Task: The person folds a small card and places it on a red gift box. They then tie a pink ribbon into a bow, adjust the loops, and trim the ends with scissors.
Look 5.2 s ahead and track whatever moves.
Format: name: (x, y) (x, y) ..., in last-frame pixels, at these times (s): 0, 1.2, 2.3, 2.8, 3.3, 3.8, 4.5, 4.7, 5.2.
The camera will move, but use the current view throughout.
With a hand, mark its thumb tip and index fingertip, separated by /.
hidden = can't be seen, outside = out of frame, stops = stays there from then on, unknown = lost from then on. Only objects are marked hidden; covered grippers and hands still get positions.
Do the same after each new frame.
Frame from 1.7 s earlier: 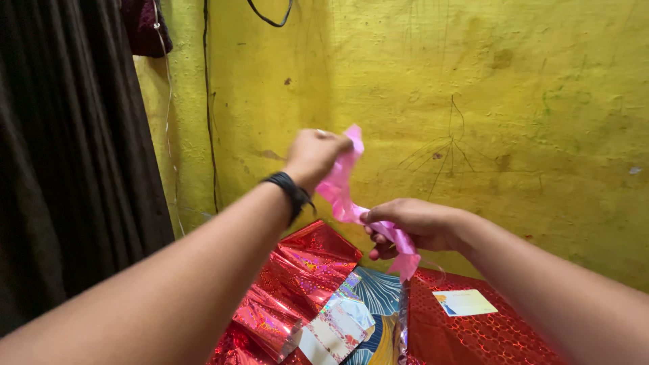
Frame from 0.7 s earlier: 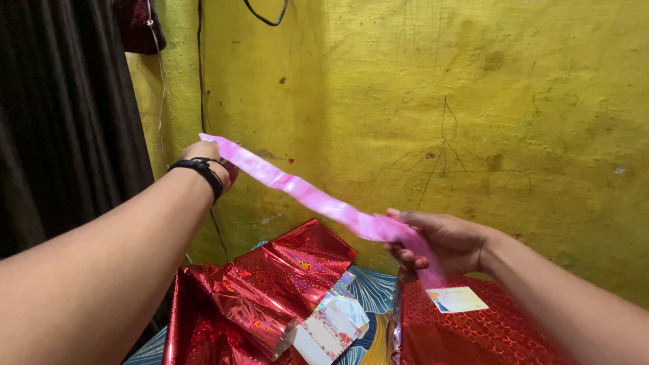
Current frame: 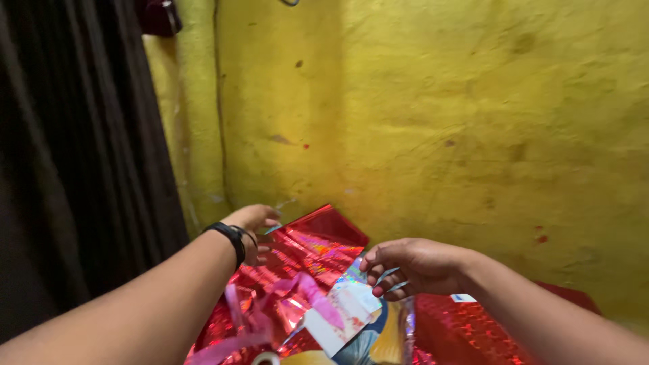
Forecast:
pink pull-bow ribbon: (279, 299) (314, 272) (311, 164) (320, 228) (310, 185) (303, 189) (328, 152) (305, 180) (323, 190)
left hand: (276, 216)/(277, 227) (313, 199)/(317, 206) (324, 152)/(329, 159) (338, 157)/(341, 160) (324, 142)/(339, 146) (315, 139)/(333, 138) (326, 137)/(326, 135) (324, 128)/(328, 132) (332, 137)/(337, 140)
right hand: (371, 256)/(365, 267) (321, 240)/(319, 232) (341, 167)/(330, 172) (337, 149)/(318, 174) (333, 172)/(323, 167) (343, 174)/(335, 171) (350, 168)/(342, 169) (352, 158)/(337, 166) (332, 154)/(337, 169)

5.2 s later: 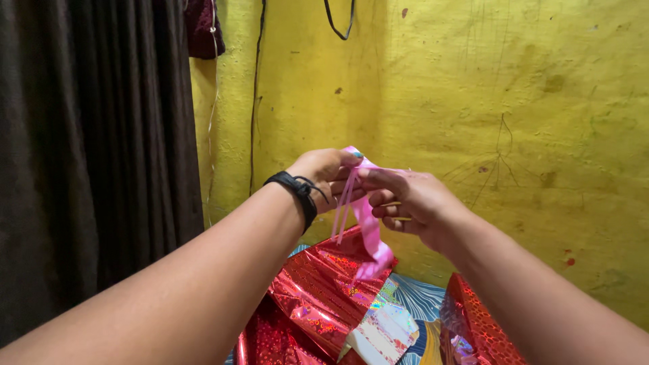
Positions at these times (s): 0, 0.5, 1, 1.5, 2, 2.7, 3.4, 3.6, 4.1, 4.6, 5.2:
pink pull-bow ribbon: (363, 208) (364, 212) (378, 212) (381, 183) (370, 171) (373, 181) (376, 194) (376, 176) (366, 172) (376, 193) (366, 188)
left hand: (356, 158)/(360, 161) (360, 161)/(364, 164) (369, 171)/(370, 170) (373, 172)/(374, 172) (347, 155)/(357, 155) (359, 147)/(360, 146) (360, 147)/(369, 146) (354, 147)/(372, 144) (345, 161)/(371, 158) (355, 155)/(377, 153) (354, 151)/(370, 150)
right hand: (366, 174)/(368, 189) (371, 179)/(366, 188) (364, 188)/(367, 198) (370, 190)/(368, 194) (379, 181)/(373, 180) (385, 160)/(375, 170) (382, 166)/(388, 179) (387, 171)/(381, 185) (373, 163)/(357, 179) (377, 162)/(388, 177) (376, 170)/(375, 192)

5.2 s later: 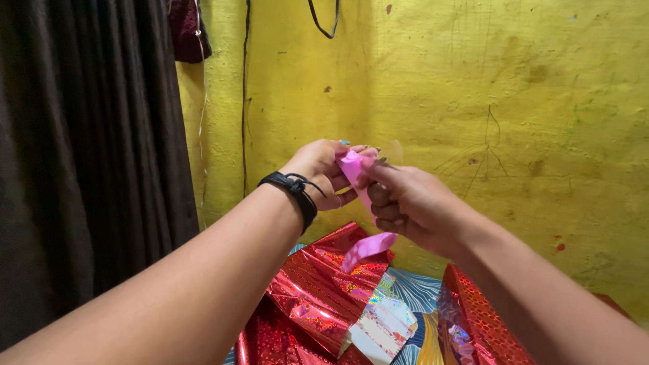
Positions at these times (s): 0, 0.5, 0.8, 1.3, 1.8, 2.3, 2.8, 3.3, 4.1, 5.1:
pink pull-bow ribbon: (360, 185) (364, 169) (353, 168) (347, 169) (365, 154) (372, 156) (380, 164) (381, 168) (361, 215) (393, 213)
left hand: (347, 148)/(362, 147) (342, 146)/(361, 146) (342, 151)/(355, 146) (341, 153)/(361, 148) (370, 158)/(383, 162) (360, 163)/(374, 165) (369, 175)/(383, 180) (361, 184)/(370, 195) (371, 209)/(383, 221) (405, 232)/(405, 241)
right hand: (369, 166)/(369, 188) (354, 186)/(358, 207) (357, 194)/(363, 217) (368, 208)/(374, 235) (431, 125)/(401, 162) (412, 191)/(402, 155) (415, 159)/(416, 159) (436, 151)/(439, 153) (455, 131)/(423, 154) (391, 193)/(381, 188)

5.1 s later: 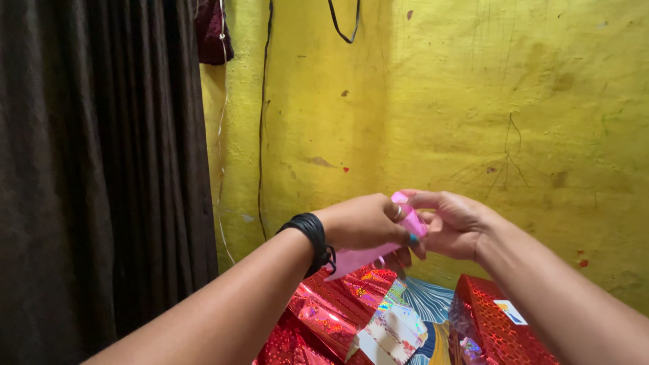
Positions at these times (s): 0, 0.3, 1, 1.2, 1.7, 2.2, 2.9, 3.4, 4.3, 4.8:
pink pull-bow ribbon: (406, 220) (408, 207) (369, 218) (378, 207) (363, 178) (345, 187) (360, 263) (426, 284) (455, 223) (457, 214)
left hand: (417, 239)/(417, 248) (382, 202)/(370, 237) (364, 128)/(382, 133) (372, 117)/(392, 122) (300, 105)/(322, 100) (254, 133)/(276, 127) (253, 179)/(252, 213) (390, 225)/(404, 252) (456, 213)/(465, 217) (467, 209)/(485, 212)
right hand: (404, 200)/(394, 194) (414, 198)/(401, 172) (390, 144)/(356, 154) (370, 156)/(355, 165) (375, 195)/(372, 211) (401, 217)/(405, 237) (431, 219)/(430, 241) (418, 238)/(413, 258) (488, 215)/(470, 221) (473, 210)/(464, 218)

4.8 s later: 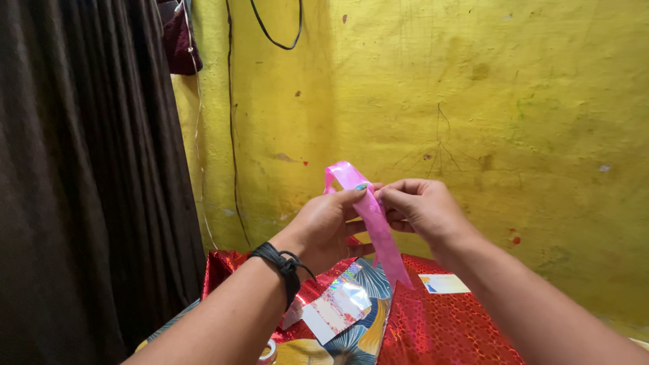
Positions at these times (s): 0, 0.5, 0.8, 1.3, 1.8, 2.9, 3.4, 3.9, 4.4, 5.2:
pink pull-bow ribbon: (362, 195) (361, 194) (345, 194) (353, 215) (359, 213) (366, 236) (358, 234) (368, 229) (367, 225) (369, 215)
left hand: (362, 188)/(383, 191) (363, 186)/(381, 185) (339, 178)/(362, 173) (341, 193)/(357, 199) (352, 210)/(363, 215) (359, 220)/(359, 227) (363, 219)/(363, 223) (367, 221)/(366, 228) (360, 215)/(365, 220) (362, 208)/(367, 209)
right hand: (379, 191)/(376, 199) (375, 191)/(367, 196) (381, 187)/(365, 197) (364, 222)/(365, 222) (386, 204)/(382, 213) (399, 199)/(376, 201) (369, 228)/(375, 217) (379, 231)/(379, 220) (376, 229)/(375, 222) (377, 215)/(370, 228)

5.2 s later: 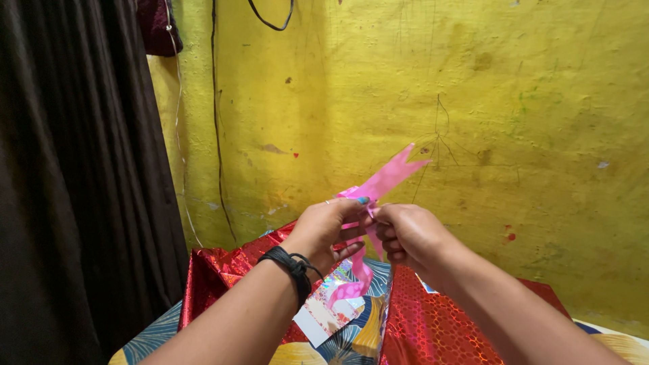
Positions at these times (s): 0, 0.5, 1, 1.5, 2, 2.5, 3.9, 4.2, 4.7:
pink pull-bow ribbon: (367, 210) (365, 211) (362, 211) (359, 203) (341, 203) (339, 206) (355, 179) (358, 179) (368, 182)
left hand: (361, 202)/(365, 204) (358, 206)/(358, 208) (352, 199)/(361, 205) (343, 191)/(356, 195) (329, 186)/(345, 190) (325, 181)/(344, 189) (342, 175)/(360, 184) (334, 174)/(344, 184) (346, 184)/(349, 195)
right hand: (376, 210)/(368, 223) (372, 214)/(372, 227) (370, 225)/(368, 239) (371, 226)/(371, 240) (367, 235)/(368, 252) (366, 241)/(368, 257) (402, 180)/(400, 169) (417, 156)/(410, 156) (432, 156)/(435, 147)

